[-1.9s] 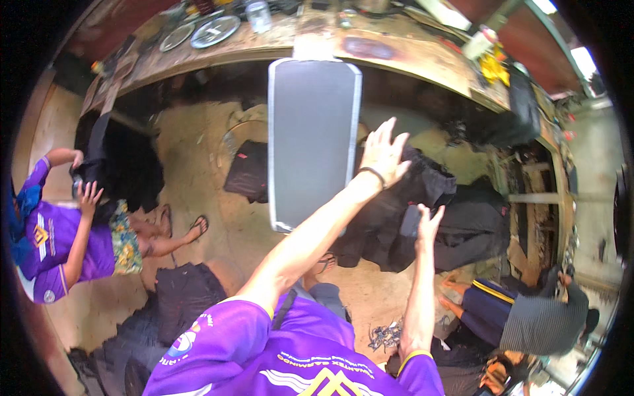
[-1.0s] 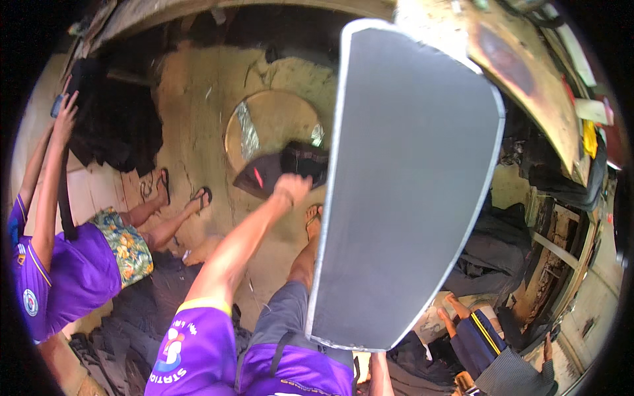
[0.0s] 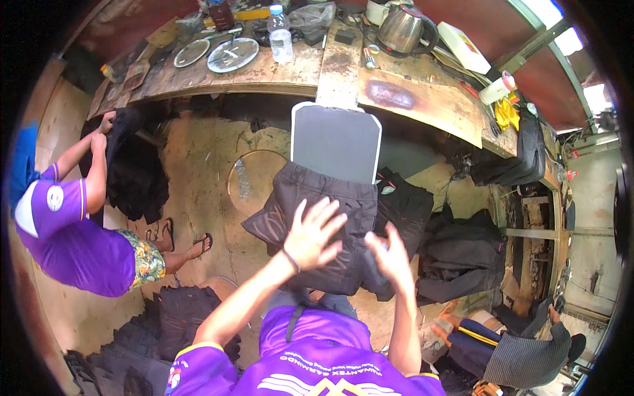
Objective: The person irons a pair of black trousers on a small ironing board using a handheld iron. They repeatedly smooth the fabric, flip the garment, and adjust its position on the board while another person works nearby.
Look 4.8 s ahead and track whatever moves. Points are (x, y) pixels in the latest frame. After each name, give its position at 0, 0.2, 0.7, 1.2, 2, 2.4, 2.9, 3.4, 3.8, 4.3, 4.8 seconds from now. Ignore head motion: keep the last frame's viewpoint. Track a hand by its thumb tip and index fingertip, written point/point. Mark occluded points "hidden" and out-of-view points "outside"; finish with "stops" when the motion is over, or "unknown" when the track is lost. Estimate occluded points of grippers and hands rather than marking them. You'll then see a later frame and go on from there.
black trousers: (319, 226) (320, 214) (326, 190) (322, 214) (328, 181) (330, 184) (329, 200) (328, 193) (320, 172) (325, 188) (329, 187)
small blue handheld iron: (371, 265) (354, 275) (367, 222) (361, 263) (387, 203) (340, 259) (327, 265) (314, 257) (317, 188) (308, 270) (313, 279)
left hand: (338, 246)/(342, 215) (356, 236)/(356, 194) (319, 147)/(320, 144) (292, 265)/(302, 263) (309, 144)/(291, 157) (345, 158)/(346, 145) (342, 168)/(341, 152) (369, 161)/(357, 139) (369, 159)/(356, 133) (369, 158)/(355, 132) (369, 154)/(353, 131)
right hand: (365, 237)/(389, 225) (357, 248)/(379, 241) (364, 192)/(380, 191) (350, 237)/(364, 236) (367, 178)/(375, 187) (325, 249)/(342, 244) (310, 266)/(333, 252) (301, 262)/(316, 240) (306, 198)/(314, 172) (297, 274)/(301, 252) (307, 285)/(310, 262)

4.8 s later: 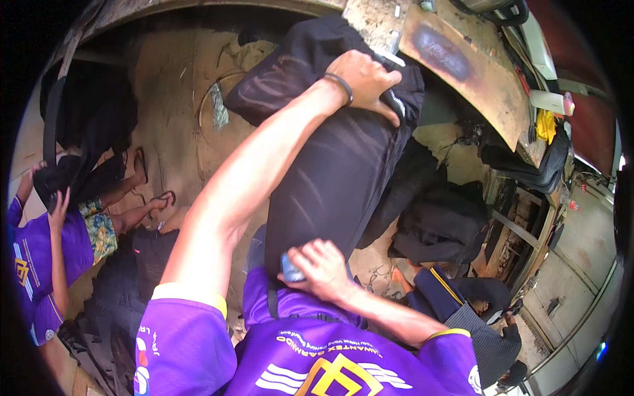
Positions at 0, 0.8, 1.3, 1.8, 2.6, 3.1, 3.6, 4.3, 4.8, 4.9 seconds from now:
black trousers: (332, 158) (331, 160) (331, 151) (333, 170) (312, 206) (322, 157) (323, 208) (328, 152) (340, 145) (340, 139)
small blue handheld iron: (294, 266) (307, 264) (307, 209) (318, 222) (308, 316) (344, 271) (265, 240) (380, 67) (343, 187) (339, 187)
left hand: (394, 122)/(380, 83) (396, 120)/(377, 81) (399, 120)/(382, 80) (398, 116)/(381, 74) (375, 170)/(356, 149) (277, 113)/(270, 118) (244, 165)/(255, 160) (310, 51)/(286, 51) (391, 92)/(378, 39) (395, 90)/(376, 45)
right hand: (287, 270)/(293, 248) (297, 254)/(311, 236) (296, 214)/(306, 185) (296, 240)/(315, 229) (299, 313)/(307, 311) (330, 271)/(366, 243) (251, 260)/(271, 201) (387, 50)/(410, 56) (321, 189)/(352, 178) (320, 182)/(351, 172)

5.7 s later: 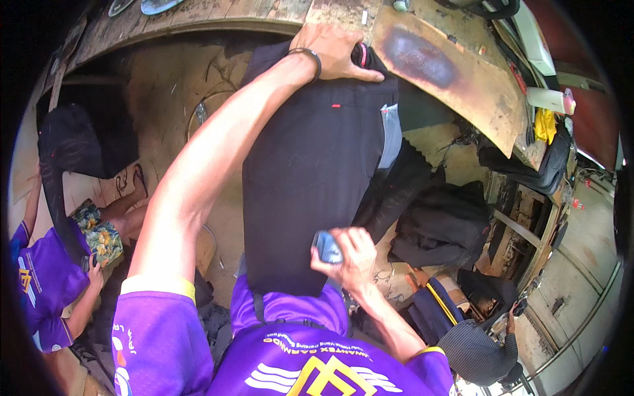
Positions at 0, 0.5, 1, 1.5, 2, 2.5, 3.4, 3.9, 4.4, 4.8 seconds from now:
black trousers: (309, 168) (313, 168) (315, 166) (317, 165) (321, 164) (316, 160) (294, 230) (283, 247) (300, 177) (302, 154)
small blue handheld iron: (329, 248) (306, 271) (304, 235) (284, 217) (264, 266) (274, 213) (302, 327) (316, 283) (402, 119) (276, 203)
left hand: (379, 82)/(354, 42) (380, 75)/(354, 38) (386, 81)/(363, 47) (395, 83)/(373, 43) (398, 82)/(376, 43) (401, 58)/(379, 38) (248, 213)/(245, 192) (271, 261)/(276, 234) (354, 113)/(368, 55) (369, 119)/(369, 80)
right hand: (318, 235)/(334, 220) (296, 254)/(310, 237) (292, 239)/(306, 224) (277, 237)/(287, 223) (258, 251)/(265, 235) (260, 222)/(272, 204) (298, 318)/(312, 307) (319, 267)/(348, 245) (423, 101)/(412, 108) (256, 203)/(284, 191)

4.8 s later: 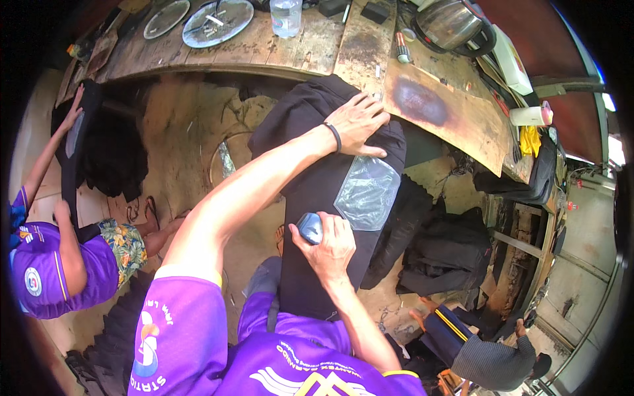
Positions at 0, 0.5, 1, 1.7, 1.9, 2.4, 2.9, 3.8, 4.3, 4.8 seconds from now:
black trousers: (329, 188) (334, 195) (337, 205) (316, 233) (327, 221) (325, 229) (329, 225) (326, 224) (333, 227) (333, 217)
small blue handheld iron: (311, 228) (296, 237) (291, 277) (321, 205) (292, 265) (296, 290) (296, 304) (329, 255) (335, 284) (309, 250)
left hand: (383, 156)/(381, 124) (395, 156)/(373, 128) (395, 149)/(379, 117) (394, 188)/(374, 162) (397, 188)/(375, 162) (397, 185)/(376, 159) (402, 191)/(383, 161) (391, 183)/(367, 154) (393, 180)/(367, 154) (402, 174)/(376, 147)
right hand: (292, 229)/(318, 218) (286, 236)/(303, 223) (277, 272)/(293, 258) (301, 225)/(322, 212) (285, 261)/(300, 246) (290, 277)/(302, 262) (285, 310)/(301, 300) (318, 268)/(332, 257) (325, 271)/(340, 258) (297, 261)/(317, 250)

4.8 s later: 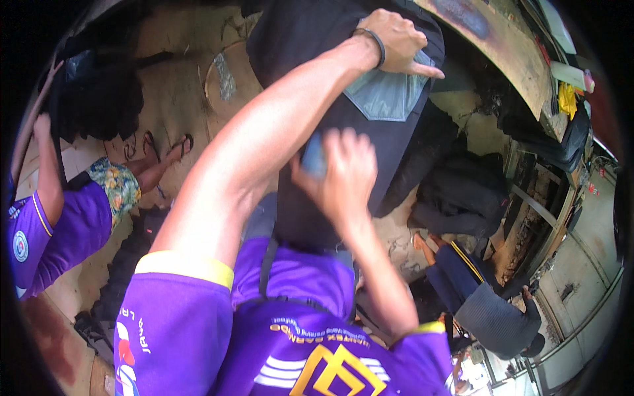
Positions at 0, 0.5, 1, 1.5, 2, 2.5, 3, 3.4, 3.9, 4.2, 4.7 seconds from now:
black trousers: (347, 121) (336, 163) (325, 191) (339, 155) (351, 114) (347, 121) (348, 117) (351, 111) (354, 104) (340, 143) (341, 143)
small blue handheld iron: (315, 155) (330, 270) (345, 282) (394, 146) (438, 36) (433, 32) (429, 30) (430, 27) (315, 164) (326, 101) (337, 93)
left hand: (436, 78)/(403, 45) (429, 93)/(405, 57) (256, 156)/(242, 153) (292, 78)/(278, 102) (308, 6)/(297, 19) (381, 84)/(335, 58) (363, 45)/(335, 25) (381, 46)/(350, 8) (382, 36)/outside (387, 33)/outside (389, 29)/outside
right hand: (299, 171)/(325, 156) (325, 266)/(327, 264) (333, 275)/(364, 252) (383, 132)/(420, 118) (451, 18)/(442, 40) (444, 11)/(443, 32) (443, 11)/(436, 31) (441, 5)/(440, 27) (301, 176)/(315, 148) (313, 115)/(329, 87) (316, 125)/(331, 99)

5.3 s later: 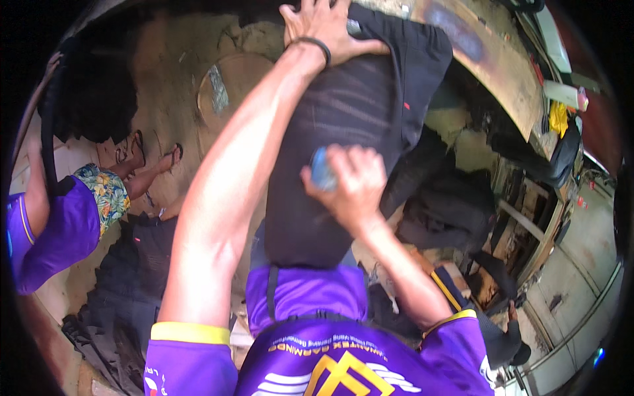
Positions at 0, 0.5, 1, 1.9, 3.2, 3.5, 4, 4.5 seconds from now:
black trousers: (342, 129) (345, 136) (346, 131) (334, 147) (364, 273) (391, 201) (407, 178) (407, 178)
small blue handheld iron: (324, 169) (315, 227) (305, 228) (324, 278) (341, 305) (412, 223) (414, 66) (394, 44)
left hand: (381, 46)/outside (376, 47)/outside (382, 51)/outside (366, 25)/outside (345, 290)/(363, 282) (415, 187)/(429, 160) (355, 164)/(356, 118) (344, 163)/(348, 118)
right hand: (312, 180)/(328, 164) (304, 212)/(324, 197) (295, 207)/(313, 186) (320, 274)/(323, 267) (362, 299)/(358, 287) (434, 219)/(444, 219) (393, 65)/(431, 55) (366, 85)/(432, 74)

